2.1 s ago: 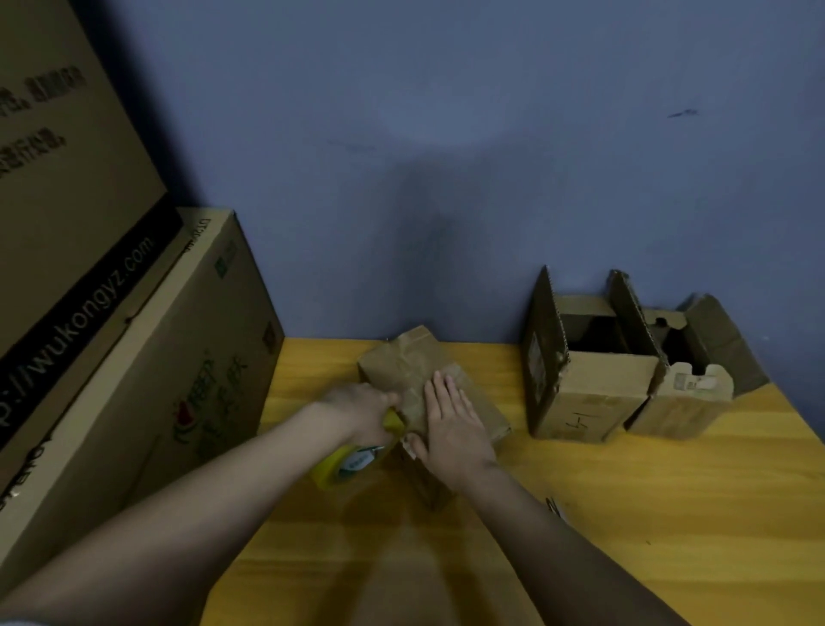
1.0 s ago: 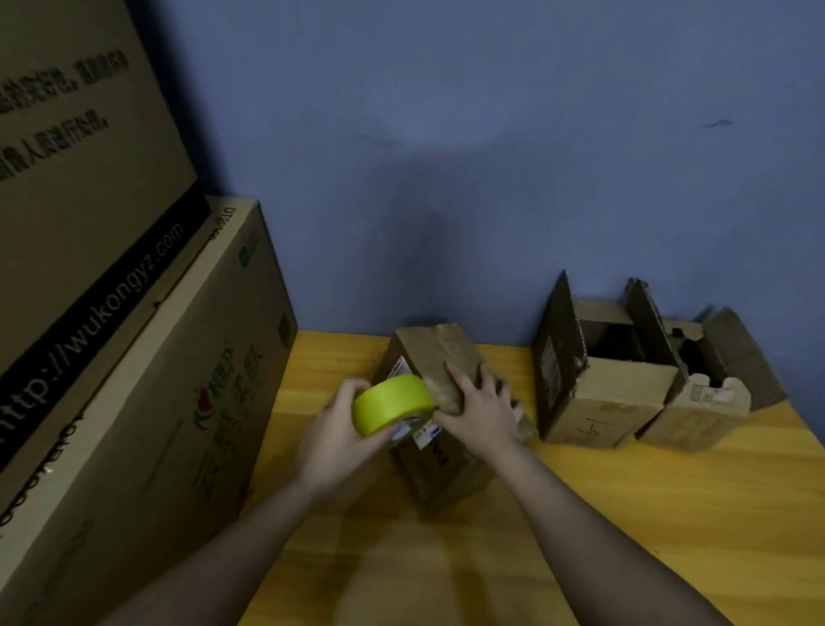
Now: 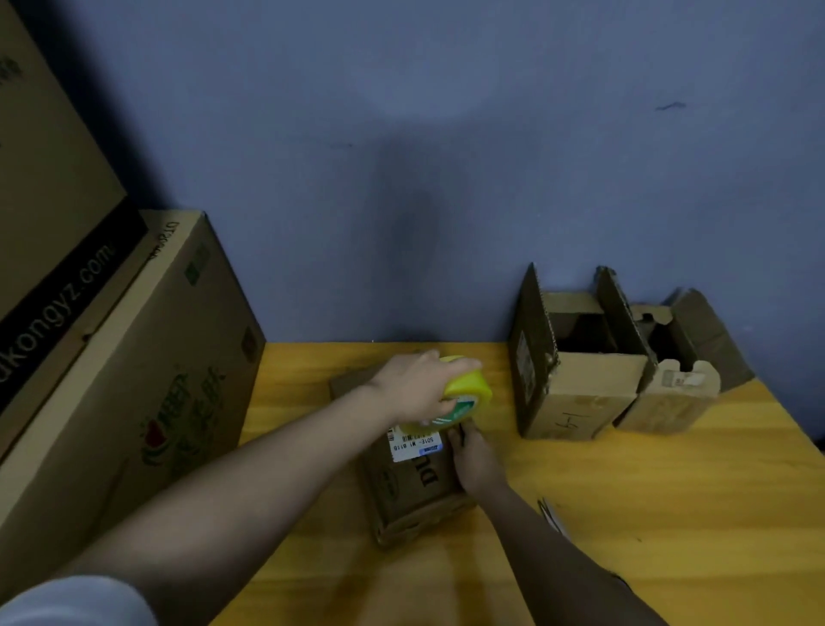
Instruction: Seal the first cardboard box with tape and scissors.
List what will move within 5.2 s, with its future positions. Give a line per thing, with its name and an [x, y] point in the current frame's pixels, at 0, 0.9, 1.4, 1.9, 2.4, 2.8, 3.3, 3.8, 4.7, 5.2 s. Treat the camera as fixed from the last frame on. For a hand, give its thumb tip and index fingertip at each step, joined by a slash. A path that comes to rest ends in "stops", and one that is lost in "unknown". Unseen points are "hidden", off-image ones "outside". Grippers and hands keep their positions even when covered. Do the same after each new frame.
closed cardboard box with white shipping label: [410, 454] [409, 460] [402, 448] [403, 446] [403, 445] [401, 448] [405, 444] [397, 449] stops
yellowish roll of packing tape: [447, 395] [409, 418] [366, 438] [319, 460] [335, 448] [328, 442] [343, 442] [336, 458] [327, 444] [330, 450]
left hand: [459, 392]/[484, 351] [435, 399]/[440, 365] unknown
right hand: [453, 426]/[450, 427] [449, 421]/[451, 406] [446, 422]/[449, 406] [446, 423]/[450, 411] [458, 420]/[458, 409] [431, 440]/[428, 388] [406, 451]/[435, 425] [392, 484]/[419, 407] [350, 495]/[386, 416] [349, 498]/[386, 416]

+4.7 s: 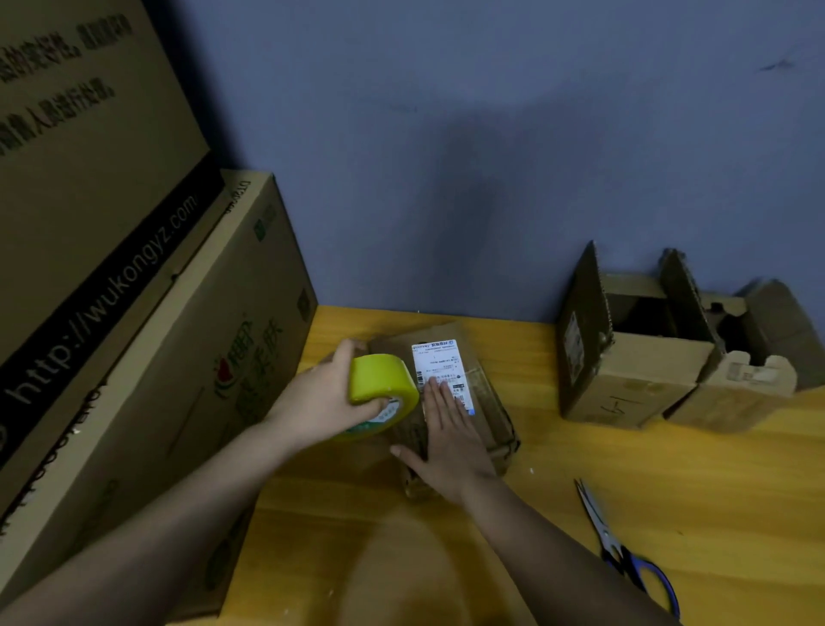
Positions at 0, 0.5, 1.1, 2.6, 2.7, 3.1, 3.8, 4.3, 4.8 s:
closed cardboard box with white shipping label: [441, 405] [440, 405] [438, 405] [460, 396] [466, 394] [489, 428] [489, 414] [488, 417] [488, 398]
yellowish roll of packing tape: [375, 395] [378, 401] [342, 417] [393, 385] [410, 376] [490, 368] [537, 347] [523, 352] [427, 381]
left hand: [391, 398]/[370, 343] [411, 386]/[417, 333] [384, 401]/[392, 355] [422, 383]/[409, 337] [439, 373]/[425, 326] [535, 345]/[515, 299] [553, 342]/[558, 285] [548, 340]/[561, 298] [468, 374]/[489, 338]
right hand: [393, 445]/[430, 378] [393, 448]/[430, 379] [393, 449]/[424, 381] [417, 414]/[450, 360] [434, 404]/[462, 354] [507, 389]/[508, 370] [477, 401]/[567, 361] [450, 415]/[549, 367] [457, 411]/[551, 369]

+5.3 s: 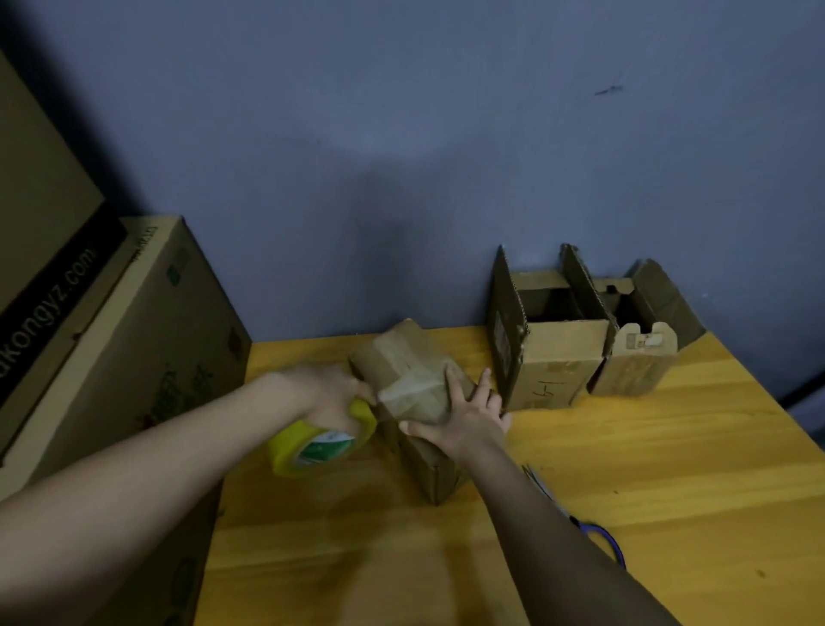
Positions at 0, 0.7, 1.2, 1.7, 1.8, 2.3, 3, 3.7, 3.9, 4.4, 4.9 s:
closed cardboard box with white shipping label: [425, 403] [419, 402] [422, 392] [421, 393] [421, 393] [415, 386] stops
yellowish roll of packing tape: [324, 439] [334, 458] [350, 458] [351, 461] [339, 478] [373, 484] [409, 479] [410, 486] stops
blue-handled scissors: [572, 524] [572, 524] [572, 524] [572, 524] [572, 524] [572, 524] [572, 524] [572, 524] [572, 524] [566, 528] [528, 497]
left hand: [369, 425]/[388, 390] [365, 444]/[383, 397] [367, 465]/[365, 402] [368, 450]/[365, 414] [365, 460]/[362, 424] [402, 480]/[371, 440] [430, 480]/[391, 435] [439, 492]/[401, 393] [439, 498]/[400, 396] [435, 501]/[400, 398] [435, 506]/[398, 399]
right hand: [402, 424]/[451, 361] [393, 435]/[410, 370] [398, 433]/[388, 386] [406, 426]/[391, 384] [404, 428]/[389, 386] [429, 427]/[405, 383] [469, 437]/[431, 369] [449, 420]/[428, 366] [457, 415]/[448, 361] [558, 541]/[585, 518] [520, 526]/[530, 491]

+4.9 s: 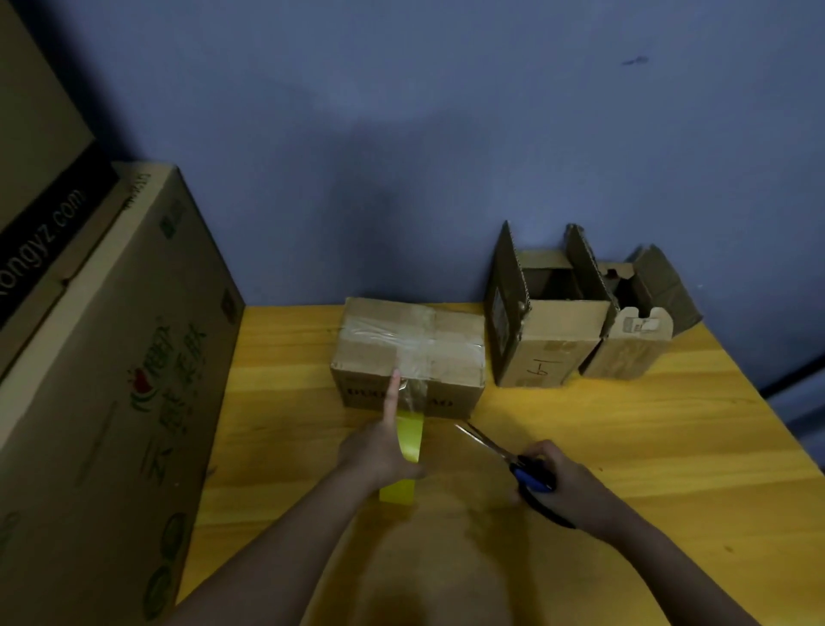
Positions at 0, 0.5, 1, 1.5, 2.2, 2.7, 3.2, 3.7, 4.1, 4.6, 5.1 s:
yellowish roll of packing tape: [402, 457] [403, 461] [402, 458] [401, 454] [410, 491] [445, 487] [434, 492] [364, 504] stops
blue-handled scissors: [521, 467] [464, 432] [461, 423] [458, 422] [506, 502] [525, 514] [504, 522] [441, 520] stops
left hand: [427, 473]/[396, 368] [427, 475]/[396, 370] [429, 476]/[396, 369] [426, 465]/[373, 373] [423, 525]/[412, 466] [416, 582]/[442, 528] [431, 522]/[457, 489] [345, 582]/[372, 528] [371, 563]/[373, 519] [406, 381]/[410, 389] [402, 377]/[396, 390]
right hand: [509, 495]/[521, 462] [457, 461]/[468, 421] [452, 444]/[462, 411] [453, 442]/[462, 409] [501, 523]/[507, 484] [520, 530]/[534, 510] [503, 525]/[516, 512] [432, 527]/[451, 499] [424, 528]/[445, 499] [412, 390]/[409, 395] [416, 380]/[415, 396]

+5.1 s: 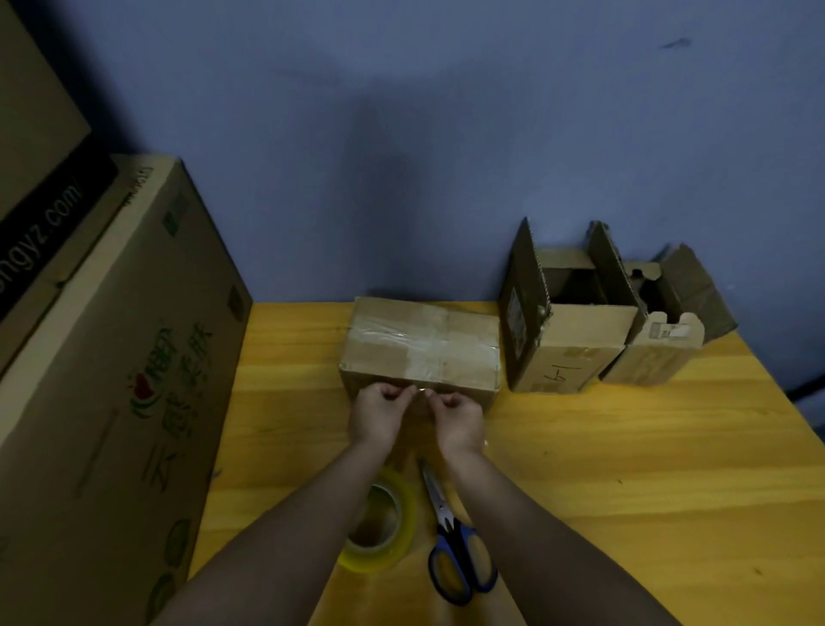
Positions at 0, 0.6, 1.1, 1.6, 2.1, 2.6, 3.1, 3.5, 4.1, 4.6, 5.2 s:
closed cardboard box with white shipping label: [421, 356] [421, 356] [421, 354] [422, 363] [428, 369] [427, 371] [427, 373] [427, 375] [425, 367] [417, 359] [292, 328]
left hand: [413, 383]/[407, 397] [408, 376]/[394, 362] [411, 375]/[418, 324] [378, 357]/[406, 323] [457, 347]/[431, 312] [425, 319]/[399, 282] [428, 325]/[403, 289] [442, 351]/[419, 311] [437, 384]/[375, 351] [414, 380]/[385, 364] [265, 338]/[238, 342]
right hand: [428, 387]/[427, 404] [438, 392]/[449, 368] [442, 408]/[433, 342] [391, 421]/[411, 388] [401, 405]/[416, 344] [397, 383]/[408, 328] [433, 390]/[454, 359] [446, 391]/[449, 350] [439, 379]/[466, 338] [441, 371]/[455, 345] [306, 335]/[318, 321]

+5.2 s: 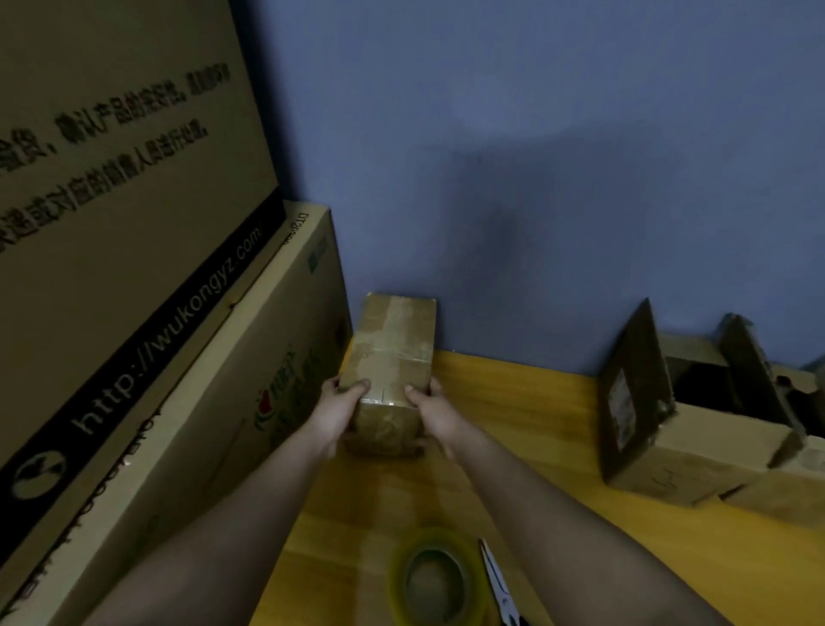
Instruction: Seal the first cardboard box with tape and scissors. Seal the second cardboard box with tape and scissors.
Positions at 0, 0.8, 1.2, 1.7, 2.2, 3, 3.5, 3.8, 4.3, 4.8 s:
closed cardboard box with white shipping label: [389, 369] [371, 357] stops
open cardboard box marked 1-9: [690, 416] [690, 416] [690, 416] [699, 423] [685, 418] [691, 480] [719, 525] [708, 518] [712, 506] [700, 498]
left hand: [370, 377]/[343, 374] [408, 421]/[414, 431] [560, 407]/[565, 412] [714, 391]/[649, 383] [674, 394]/[651, 395] [699, 466]/[639, 436] [670, 484]/[628, 423] [637, 463]/[619, 427] [778, 546]/[780, 556] [799, 566]/[759, 555]
right hand: [406, 381]/[417, 368] [447, 399]/[440, 401] [610, 404]/[594, 398] outside/[823, 412] [803, 404]/[796, 402] outside outside outside outside/[805, 529] [811, 563]/[797, 526]

